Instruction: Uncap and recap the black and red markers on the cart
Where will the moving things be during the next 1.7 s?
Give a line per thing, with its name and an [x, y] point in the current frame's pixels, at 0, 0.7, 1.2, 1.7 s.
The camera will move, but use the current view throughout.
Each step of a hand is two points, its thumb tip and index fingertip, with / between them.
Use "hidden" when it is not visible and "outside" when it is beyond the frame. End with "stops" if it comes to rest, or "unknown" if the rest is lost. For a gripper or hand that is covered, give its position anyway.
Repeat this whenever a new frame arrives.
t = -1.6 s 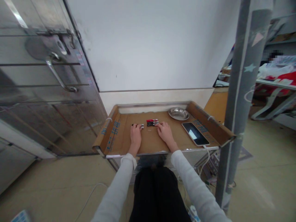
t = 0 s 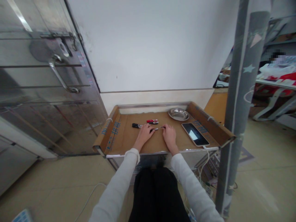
black marker: [154, 129] [137, 129] stops
left hand: [154, 131]/[154, 129] [141, 131]/[142, 130] [147, 127]/[148, 126] [150, 125]/[150, 124]
right hand: [164, 128]/[162, 128] [160, 127]/[156, 124] [158, 127]/[159, 127] [159, 126]/[159, 126]

